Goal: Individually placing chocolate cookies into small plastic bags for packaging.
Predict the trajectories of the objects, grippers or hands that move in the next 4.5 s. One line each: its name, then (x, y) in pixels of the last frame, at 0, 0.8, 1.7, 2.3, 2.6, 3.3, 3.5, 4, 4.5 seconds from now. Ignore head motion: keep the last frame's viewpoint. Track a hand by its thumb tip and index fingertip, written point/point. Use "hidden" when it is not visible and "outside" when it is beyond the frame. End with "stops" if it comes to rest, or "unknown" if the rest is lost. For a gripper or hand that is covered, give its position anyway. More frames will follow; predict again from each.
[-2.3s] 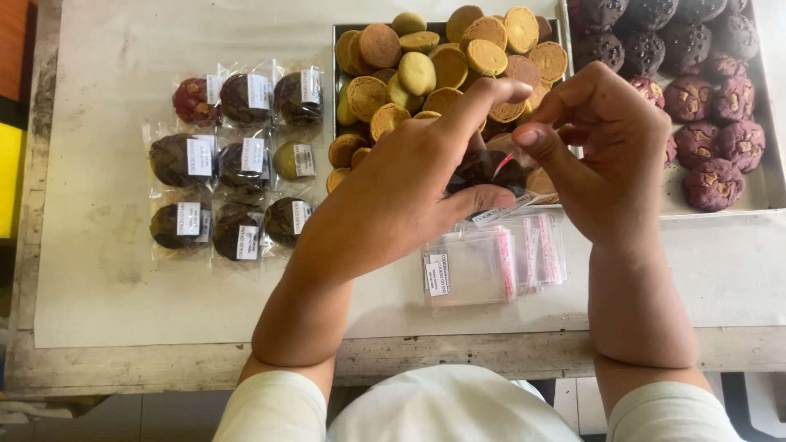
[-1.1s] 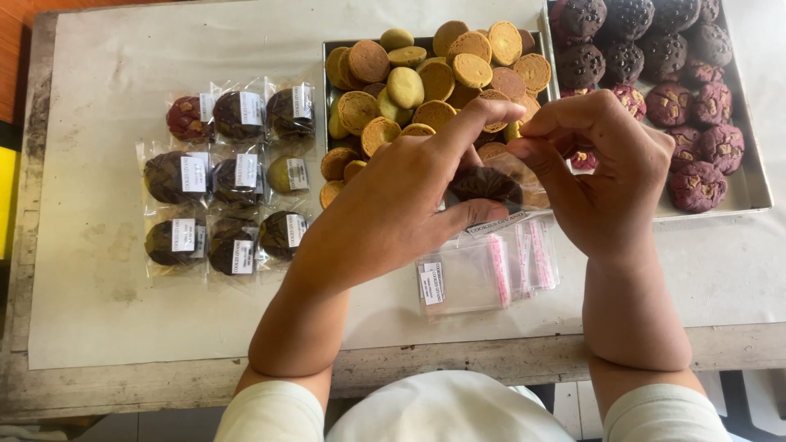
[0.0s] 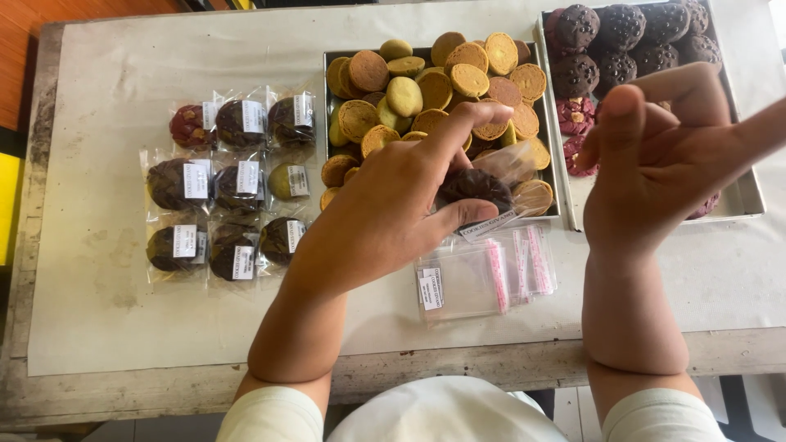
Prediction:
chocolate cookie in labelled clear bag: (476, 192) (471, 182) (477, 156) (477, 149) (478, 143) (457, 183) (444, 212) (443, 230) (446, 236)
left hand: (496, 217)/(503, 121) (498, 204)/(498, 108) (493, 174)/(488, 76) (497, 159)/(477, 50) (498, 155)/(469, 40) (459, 194)/(446, 132) (443, 225)/(430, 173) (442, 238)/(435, 223) (446, 245)/(439, 229)
right hand: (602, 99)/(713, 60) (721, 96)/(714, 144) (540, 137)/(524, 65) (493, 203)/(501, 139) (494, 193)/(506, 149) (476, 212)/(472, 184) (443, 236)/(448, 210) (447, 244)/(445, 224) (454, 247)/(452, 231)

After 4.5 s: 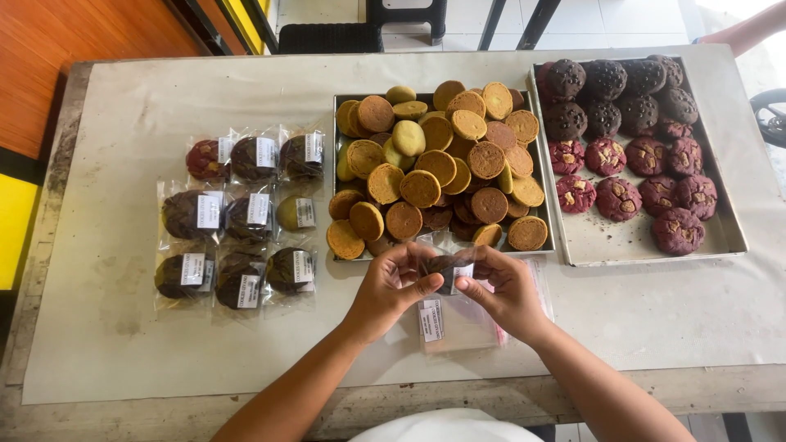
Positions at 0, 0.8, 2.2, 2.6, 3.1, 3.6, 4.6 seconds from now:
chocolate cookie in labelled clear bag: (447, 270) (444, 272) (442, 269) (444, 272) (447, 275) (455, 276) (184, 200)
left hand: (447, 279)/(440, 263) (430, 262)/(429, 245) (416, 255)/(430, 251) (428, 269)/(423, 252) (427, 270)/(406, 224) (449, 295)/(445, 269) (174, 212)/(108, 192)
right hand: (454, 281)/(452, 265) (453, 280)/(451, 262) (450, 286)/(451, 268) (447, 289)/(450, 268) (444, 289)/(451, 270) (455, 294)/(466, 275) (482, 273)/(515, 238)

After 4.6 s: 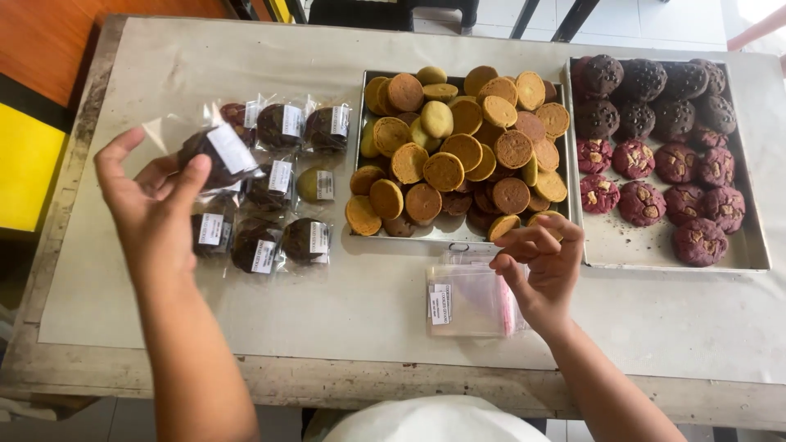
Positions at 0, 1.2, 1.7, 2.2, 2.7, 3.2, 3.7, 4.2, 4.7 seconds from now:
chocolate cookie in labelled clear bag: (212, 156) hidden (193, 242) stops
small clear plastic bag with label: (470, 301) (470, 301) (470, 301) (476, 305) (485, 216) (483, 197) (491, 219) (493, 223) (506, 216)
left hand: (202, 166)/(140, 139) (239, 202)/(219, 183) (449, 288)/(449, 261) (456, 283)/(452, 259) (467, 216)/(482, 190) (469, 191)/(471, 166) (483, 213)/(481, 180) (493, 219)/(478, 182) (493, 213)/(484, 174)
right hand: (499, 260)/(537, 228) (453, 302)/(457, 269) (456, 291)/(462, 268) (465, 270)/(468, 269) (513, 204)/(529, 154) (540, 190)/(545, 179) (518, 204)/(530, 194) (511, 211)/(524, 194) (500, 243)/(492, 205)

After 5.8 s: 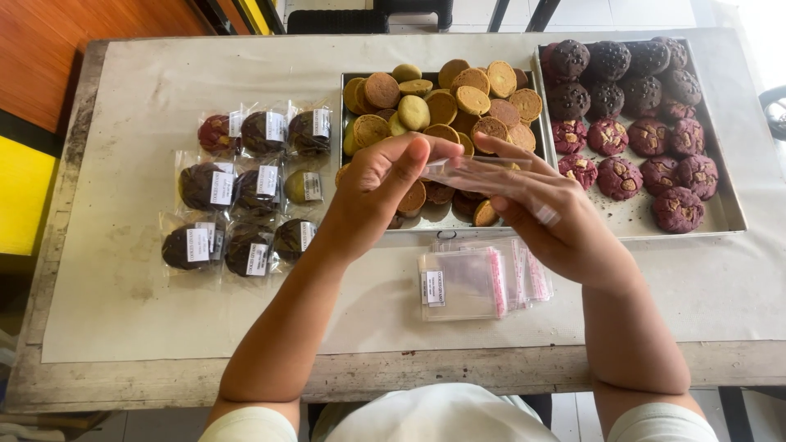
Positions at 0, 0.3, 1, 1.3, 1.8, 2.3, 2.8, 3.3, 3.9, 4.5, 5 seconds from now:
small clear plastic bag with label: (474, 180) (468, 196) (461, 199) (461, 201) (456, 183) (437, 157) (430, 238) (428, 234) (431, 163) (457, 164) (456, 163)
dark chocolate cookie: (569, 59) (569, 59) (569, 59) (569, 59) (569, 59) (569, 59) (573, 54) (579, 62) (645, 34) (574, 158) (546, 163)
left hand: (422, 147)/(462, 157) (437, 158)/(457, 162) (454, 191)/(467, 178) (457, 196)/(467, 180) (438, 158)/(442, 158) (400, 130)/(408, 133) (416, 221)/(425, 219) (410, 221)/(418, 221) (399, 116)/(410, 122) (443, 136)/(449, 140) (448, 140)/(448, 146)
right hand: (494, 201)/(466, 169) (469, 218)/(449, 192) (474, 226)/(451, 199) (470, 227)/(445, 204) (477, 225)/(460, 207) unknown

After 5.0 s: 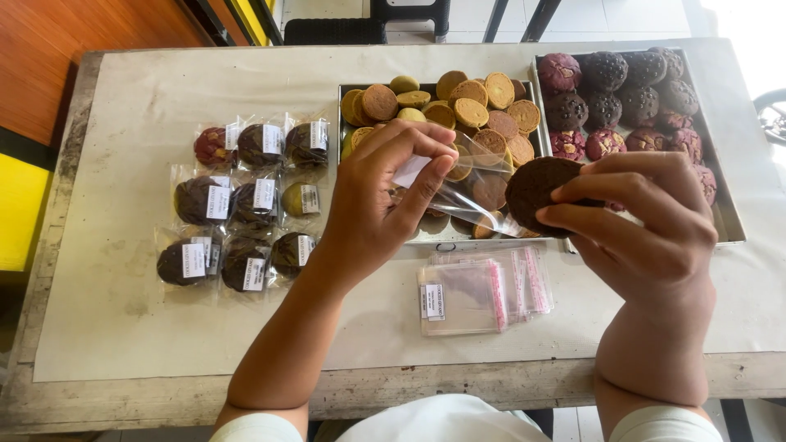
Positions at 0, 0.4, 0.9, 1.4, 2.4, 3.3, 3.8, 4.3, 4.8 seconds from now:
small clear plastic bag with label: (457, 184) (458, 186) (462, 191) (456, 195) (482, 156) (492, 186) (479, 177) (487, 181) (458, 221)
dark chocolate cookie: (551, 196) (578, 209) (538, 220) (514, 230) (510, 207) (495, 223) (452, 239) (488, 243) (458, 236)
left hand: (449, 162)/(448, 166) (441, 163)/(447, 165) (449, 166)/(451, 172) (457, 174)/(458, 177) (360, 209)/(309, 157) (274, 204)/(241, 172) unknown
right hand: (548, 199)/(551, 210) (580, 205)/(569, 228) (542, 212)/(535, 230) (519, 220)/(522, 224) (501, 172)/(539, 152) (526, 199)/(508, 189) (507, 186)/(526, 167) (524, 195)/(559, 191) (476, 232)/(481, 240)

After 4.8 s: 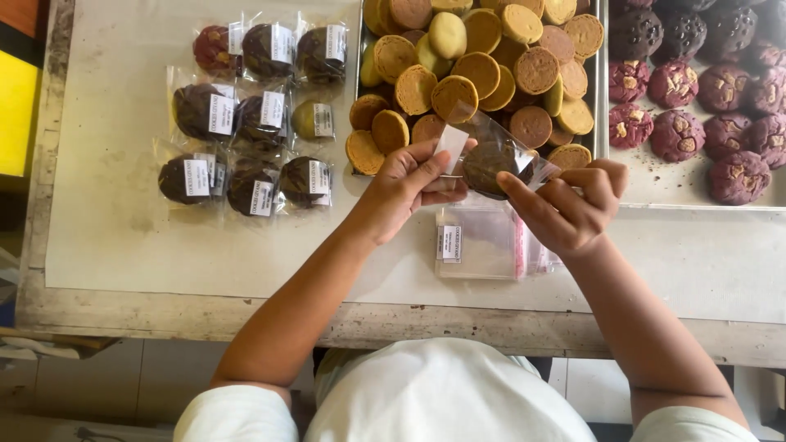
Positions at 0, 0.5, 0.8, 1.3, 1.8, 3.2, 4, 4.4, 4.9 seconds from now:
small clear plastic bag with label: (488, 158) (485, 167) (479, 164) (477, 169) (469, 168) (478, 181) (480, 177) (479, 175) (481, 187)
dark chocolate cookie: (496, 168) (488, 175) (476, 166) (469, 166) (455, 165) (474, 192) stops
left hand: (448, 157)/(467, 152) (446, 161)/(466, 160) (445, 155)/(464, 154) (462, 170)/(471, 165) (454, 174)/(468, 161) (457, 172)/(462, 168) (464, 176)/(470, 158) (460, 176)/(467, 159) (467, 183)/(470, 172)
right hand: (507, 172)/(511, 182) (506, 191)/(504, 166) (494, 190)/(496, 150) (488, 195)/(506, 169) (705, 142)/(656, 135) (508, 176)/(517, 181) (504, 184)/(513, 169) (507, 180)/(519, 168) (512, 175)/(519, 170)

